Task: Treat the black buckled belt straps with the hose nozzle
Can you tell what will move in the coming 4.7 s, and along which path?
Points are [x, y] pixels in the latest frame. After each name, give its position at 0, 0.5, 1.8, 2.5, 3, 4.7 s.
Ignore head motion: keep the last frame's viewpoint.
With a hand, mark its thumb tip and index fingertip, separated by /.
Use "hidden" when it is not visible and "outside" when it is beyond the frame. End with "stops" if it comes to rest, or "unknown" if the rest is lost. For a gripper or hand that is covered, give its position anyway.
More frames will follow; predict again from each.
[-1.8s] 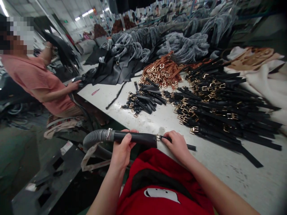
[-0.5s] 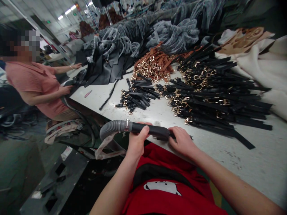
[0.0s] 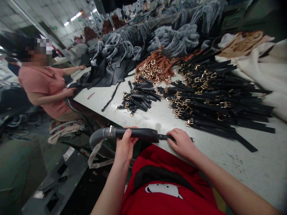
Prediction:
black hose nozzle on gray ribbed hose: [136, 134] [140, 134] [144, 143] [142, 140] [123, 142] [104, 161]
black strap with gold buckle: [175, 139] [176, 139] [184, 146] [183, 146] [212, 121] hidden
left hand: [132, 129]/[131, 128] [135, 129]/[134, 129] [140, 138]/[139, 137] [136, 136]/[136, 135] [117, 137]/[119, 136] [90, 159]/[97, 156]
right hand: [169, 138]/[167, 136] [169, 139]/[168, 137] [176, 146]/[172, 143] [178, 146]/[175, 141] [195, 116]/[192, 116] [154, 110]/[151, 109]

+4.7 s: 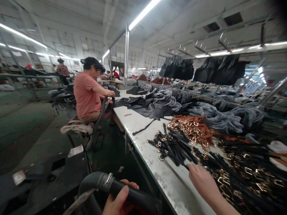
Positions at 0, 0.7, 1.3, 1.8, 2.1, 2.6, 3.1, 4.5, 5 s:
black hose nozzle on gray ribbed hose: [135, 196] [156, 195] [178, 179] [178, 181] [183, 182] [174, 179] [192, 190] [179, 199] outside
black strap with gold buckle: [179, 162] [197, 209] outside outside outside outside outside outside outside
left hand: [127, 182]/[125, 181] [150, 182]/[145, 179] [181, 174]/[174, 170] [178, 173]/[171, 168] [185, 176]/[178, 172] [174, 171]/[167, 167] [192, 185]/[183, 179] [179, 191]/[171, 184] [210, 211]/[199, 201]
right hand: [192, 168]/[186, 164] [196, 206]/[192, 200] [200, 211]/[194, 198] [201, 213]/[194, 198] [202, 212]/[194, 197] [193, 210]/[190, 204] [200, 214]/[195, 210] outside outside

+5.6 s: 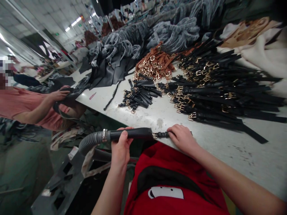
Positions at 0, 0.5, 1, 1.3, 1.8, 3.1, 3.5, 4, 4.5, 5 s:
black hose nozzle on gray ribbed hose: [131, 134] [127, 135] [120, 135] [114, 138] [113, 136] [128, 123] [121, 129] [130, 124] [117, 135] [119, 132]
black strap with gold buckle: [171, 135] [190, 135] [201, 134] [209, 133] [222, 132] stops
black strap with gold buckle: hidden hidden hidden [139, 105] [157, 122] [157, 123] stops
left hand: [127, 130]/[124, 129] [122, 130]/[121, 130] [111, 130]/[113, 131] [105, 134]/[107, 135] [105, 134]/[107, 134] [124, 119]/[123, 119] [115, 125]/[114, 125] [124, 122]/[123, 122] [109, 134]/[109, 133] [115, 129]/[114, 128]
right hand: [170, 133]/[168, 133] [186, 136]/[186, 133] [154, 113]/[150, 109] [143, 104]/[140, 102] [158, 124]/[157, 121] [154, 122]/[153, 122] [155, 124]/[154, 124] [156, 124]/[155, 124] [148, 127]/[147, 124] [153, 125]/[151, 124]

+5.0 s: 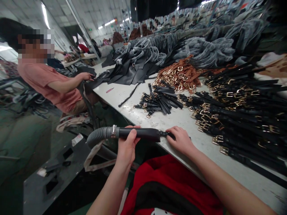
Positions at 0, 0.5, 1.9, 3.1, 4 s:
black hose nozzle on gray ribbed hose: [139, 133] [157, 125] [147, 135] [144, 134] [141, 135]
black strap with gold buckle: [173, 136] [177, 137] [177, 142] stops
left hand: [137, 129]/[133, 128] [156, 121]/[152, 120] [147, 131]/[142, 128] [138, 128]/[136, 128] [135, 130]/[133, 130]
right hand: [168, 135]/[166, 133] [170, 136]/[168, 135] [173, 142]/[170, 138] [173, 142]/[170, 138] [168, 144]/[164, 141]

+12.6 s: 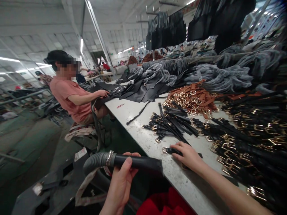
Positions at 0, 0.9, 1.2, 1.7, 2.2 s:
black hose nozzle on gray ribbed hose: [138, 164] [144, 155] [136, 163] [122, 173] [120, 176]
black strap with gold buckle: [181, 153] [183, 154] [186, 156] [174, 151] [179, 156]
left hand: [128, 156]/[128, 154] [137, 148]/[136, 147] [127, 156]/[127, 154] [110, 167]/[113, 163] [109, 169]/[113, 166]
right hand: [174, 153]/[170, 148] [178, 156]/[171, 151] [176, 155]/[177, 154] [167, 152]/[160, 147] [164, 156]/[168, 153]

